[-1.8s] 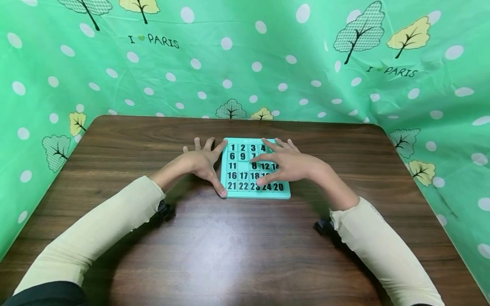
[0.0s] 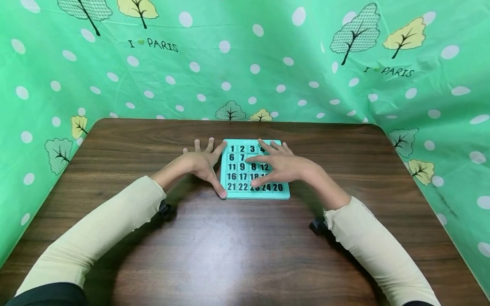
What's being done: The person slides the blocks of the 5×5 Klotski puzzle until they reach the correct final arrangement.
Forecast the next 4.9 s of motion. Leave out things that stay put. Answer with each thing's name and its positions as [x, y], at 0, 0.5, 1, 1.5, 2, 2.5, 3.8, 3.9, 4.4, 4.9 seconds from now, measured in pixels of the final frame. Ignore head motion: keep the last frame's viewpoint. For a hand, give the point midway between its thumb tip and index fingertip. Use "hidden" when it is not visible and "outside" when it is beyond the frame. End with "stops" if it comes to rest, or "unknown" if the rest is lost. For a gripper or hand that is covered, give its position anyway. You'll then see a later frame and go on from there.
turquoise number 8 tile: [253, 167] [253, 167] [253, 158] [253, 157] [253, 157] [253, 157] [254, 157] [253, 158] [244, 157] [242, 158]
turquoise number 9 tile: [242, 167] [242, 167] [242, 167] [243, 167] [254, 166] stops

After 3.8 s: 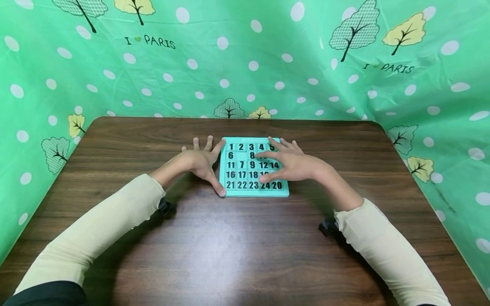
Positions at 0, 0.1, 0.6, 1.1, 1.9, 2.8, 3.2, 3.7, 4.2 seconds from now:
turquoise number 12 tile: [263, 165] [263, 165] [263, 165] [263, 165] [263, 165] [253, 165] stops
turquoise number 8 tile: [253, 156] [252, 156] [242, 156] stops
turquoise number 13 tile: [262, 156] [262, 156] [262, 156] [262, 156] [262, 156] [262, 156] [263, 156] [264, 165] [264, 166]
right hand: [265, 169] [266, 169] [256, 169] [265, 177] [267, 171] [267, 176] [276, 169] [276, 178] [266, 171]

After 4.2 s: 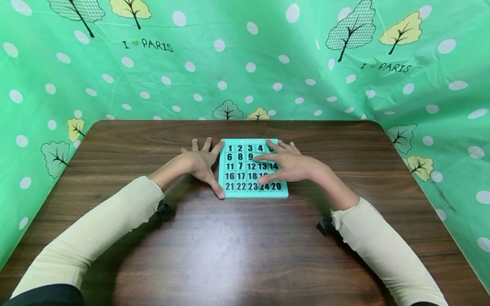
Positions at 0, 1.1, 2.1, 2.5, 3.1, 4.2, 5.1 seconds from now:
turquoise number 12 tile: [252, 167] [252, 167] [252, 167] [252, 167] [252, 167] [241, 167] [240, 167]
turquoise number 8 tile: [240, 157] [240, 157] [251, 157] stops
turquoise number 9 tile: [250, 157] hidden hidden [261, 157] stops
right hand: [264, 172] [257, 172] [260, 174] [251, 176] [255, 170] [259, 181] [273, 181]

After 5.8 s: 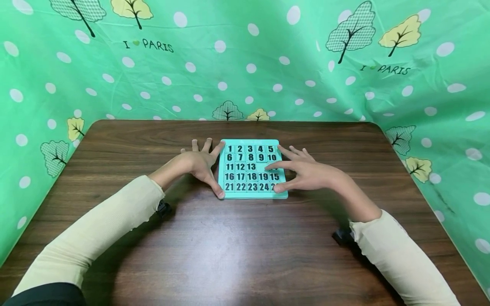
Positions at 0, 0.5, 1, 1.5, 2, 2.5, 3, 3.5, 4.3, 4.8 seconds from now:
turquoise number 14 tile: [273, 168] [272, 167] [263, 167] stops
turquoise number 15 tile: [275, 177] [275, 177] [275, 177] [275, 177] [275, 177] [274, 169] stops
turquoise number 20 tile: [276, 187] [276, 187] [276, 187] [276, 187] [276, 187] [276, 187] [276, 187] [276, 187] [274, 177] hidden
right hand: [278, 180] [288, 178] [279, 180] [289, 185] [291, 188] [289, 182] [288, 178] [295, 204] [290, 196] unknown

